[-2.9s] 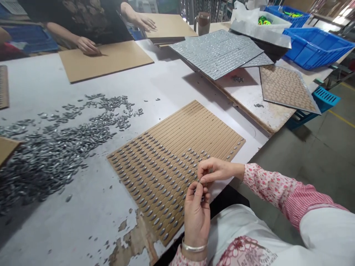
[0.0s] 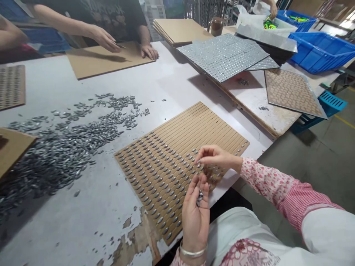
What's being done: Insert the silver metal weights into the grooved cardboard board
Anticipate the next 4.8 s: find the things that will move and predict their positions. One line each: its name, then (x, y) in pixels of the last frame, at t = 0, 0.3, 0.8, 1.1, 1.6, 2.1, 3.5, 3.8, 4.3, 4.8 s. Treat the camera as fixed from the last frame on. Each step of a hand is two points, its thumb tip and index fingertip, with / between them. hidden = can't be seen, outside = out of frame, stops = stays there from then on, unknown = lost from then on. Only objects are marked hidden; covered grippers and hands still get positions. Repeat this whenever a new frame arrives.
handful of silver metal weights: (200, 197) (199, 199) (200, 200) (196, 200) (191, 200) (192, 200) (193, 198) (195, 199) (192, 201) (192, 202)
left hand: (198, 186)/(196, 179) (197, 188)/(198, 182) (198, 188)/(196, 184) (193, 186)/(193, 184) (187, 190)/(189, 184) (190, 191)/(188, 186) (190, 188)/(189, 183) (191, 187)/(189, 182) (190, 191)/(191, 186) (191, 191)/(190, 187)
right hand: (200, 161)/(198, 162) (200, 144)/(198, 145) (196, 154)/(196, 153) (193, 185)/(194, 183) (183, 152)/(186, 152) (184, 153)/(188, 152) (190, 170)/(189, 168) (192, 180)/(191, 179) (196, 142)/(195, 144) (186, 150)/(189, 148)

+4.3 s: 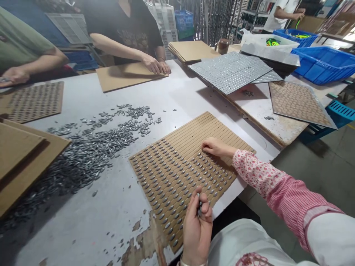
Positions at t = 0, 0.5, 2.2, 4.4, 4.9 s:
handful of silver metal weights: (200, 207) (200, 207) hidden (65, 189) (78, 195)
left hand: (198, 197)/(199, 191) (199, 197)/(198, 192) (59, 198)/(54, 198) (49, 186)/(56, 182) unknown
right hand: (203, 149)/(203, 151) (195, 156)/(197, 155) unknown

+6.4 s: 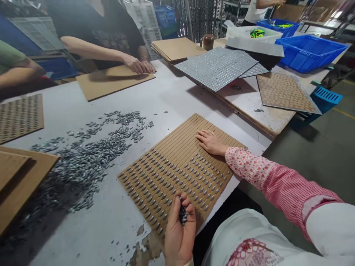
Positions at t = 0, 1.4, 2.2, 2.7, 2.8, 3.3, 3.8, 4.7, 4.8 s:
handful of silver metal weights: (183, 214) (195, 210) (191, 207) (193, 210) (193, 208) (191, 208) stops
left hand: (179, 202)/(177, 194) (191, 201)/(189, 196) (186, 198)/(185, 193) (189, 197)/(189, 194) (189, 197)/(189, 193) (186, 193)/(188, 193) (189, 197)/(189, 194) (186, 196)/(184, 192) (184, 196)/(184, 193)
right hand: (199, 143)/(196, 137) (180, 169)/(181, 169) (185, 187)/(186, 187) (187, 162)/(186, 163) (187, 162)/(187, 163) (190, 193)/(190, 191) (192, 155)/(194, 155) (183, 172)/(186, 169) (182, 176)/(185, 173)

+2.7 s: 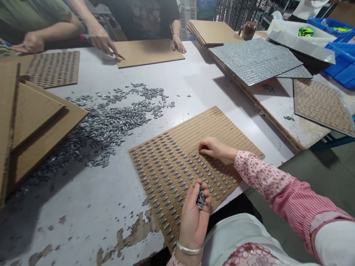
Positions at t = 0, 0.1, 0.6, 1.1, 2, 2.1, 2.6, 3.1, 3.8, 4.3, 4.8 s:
handful of silver metal weights: (201, 199) (201, 197) (200, 197) (200, 196) (199, 195) (198, 196) (192, 193) (193, 196) stops
left hand: (199, 186)/(200, 182) (199, 185)/(200, 182) (197, 180)/(199, 181) (198, 185)/(200, 182) (196, 184)/(195, 179) (194, 183)/(194, 180) (189, 183)/(191, 177) (191, 185)/(191, 180) (190, 182)/(187, 172) (190, 184)/(191, 180) (192, 184)/(194, 179)
right hand: (201, 151)/(200, 152) (200, 150)/(200, 152) (203, 181)/(203, 180) (207, 146)/(209, 146) (195, 159)/(199, 157) (195, 163)/(198, 161) (193, 160)/(193, 161) (190, 154)/(190, 153) (192, 183)/(190, 180) (197, 151)/(200, 153) (197, 147)/(200, 146)

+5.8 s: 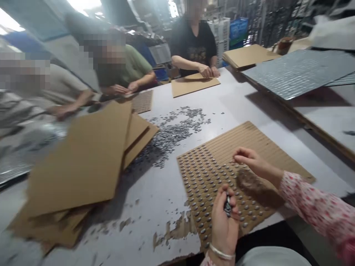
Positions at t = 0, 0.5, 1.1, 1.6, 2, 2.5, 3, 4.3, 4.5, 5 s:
handful of silver metal weights: (228, 206) (234, 204) (235, 206) (235, 209) (236, 209) (235, 210) (235, 209) (234, 210) (234, 210) (226, 210)
left hand: (227, 192)/(226, 187) (231, 192)/(232, 189) (232, 193)/(233, 188) (233, 194)/(233, 191) (234, 195)/(234, 192) (232, 197)/(233, 193) (233, 195)/(233, 191) (232, 195)/(232, 192) (231, 194)/(231, 191) (222, 192)/(219, 192)
right hand: (235, 159)/(234, 160) (237, 156)/(238, 158) (239, 159)/(242, 158) (232, 162)/(238, 160) (229, 160)/(238, 159) (224, 160)/(231, 157) (222, 162)/(229, 159) (228, 161)/(231, 158) (229, 160)/(231, 158) (224, 191)/(227, 192)

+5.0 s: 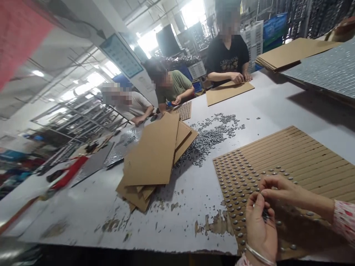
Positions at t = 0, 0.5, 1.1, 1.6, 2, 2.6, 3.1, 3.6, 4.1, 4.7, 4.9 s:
handful of silver metal weights: (265, 214) (257, 209) (258, 212) (261, 212) (262, 211) (269, 209) (268, 209) (273, 214) (274, 214) (272, 209) (270, 206)
left hand: (261, 196)/(257, 196) (254, 194)/(255, 190) (256, 197)/(255, 196) (259, 195)/(262, 196) (260, 197)/(260, 190) (265, 199)/(265, 189) (262, 194)/(264, 190) (266, 195)/(269, 192) (272, 200)/(270, 193) (268, 194)/(269, 191) (265, 192)/(266, 187)
right hand: (263, 194)/(266, 198) (262, 161)/(262, 160) (261, 166)/(262, 166) (264, 192)/(264, 195) (272, 161)/(274, 163) (267, 164)/(269, 165) (268, 197)/(267, 197) (273, 174)/(273, 177) (277, 158)/(276, 159) (273, 176)/(271, 175) (269, 181)/(267, 182)

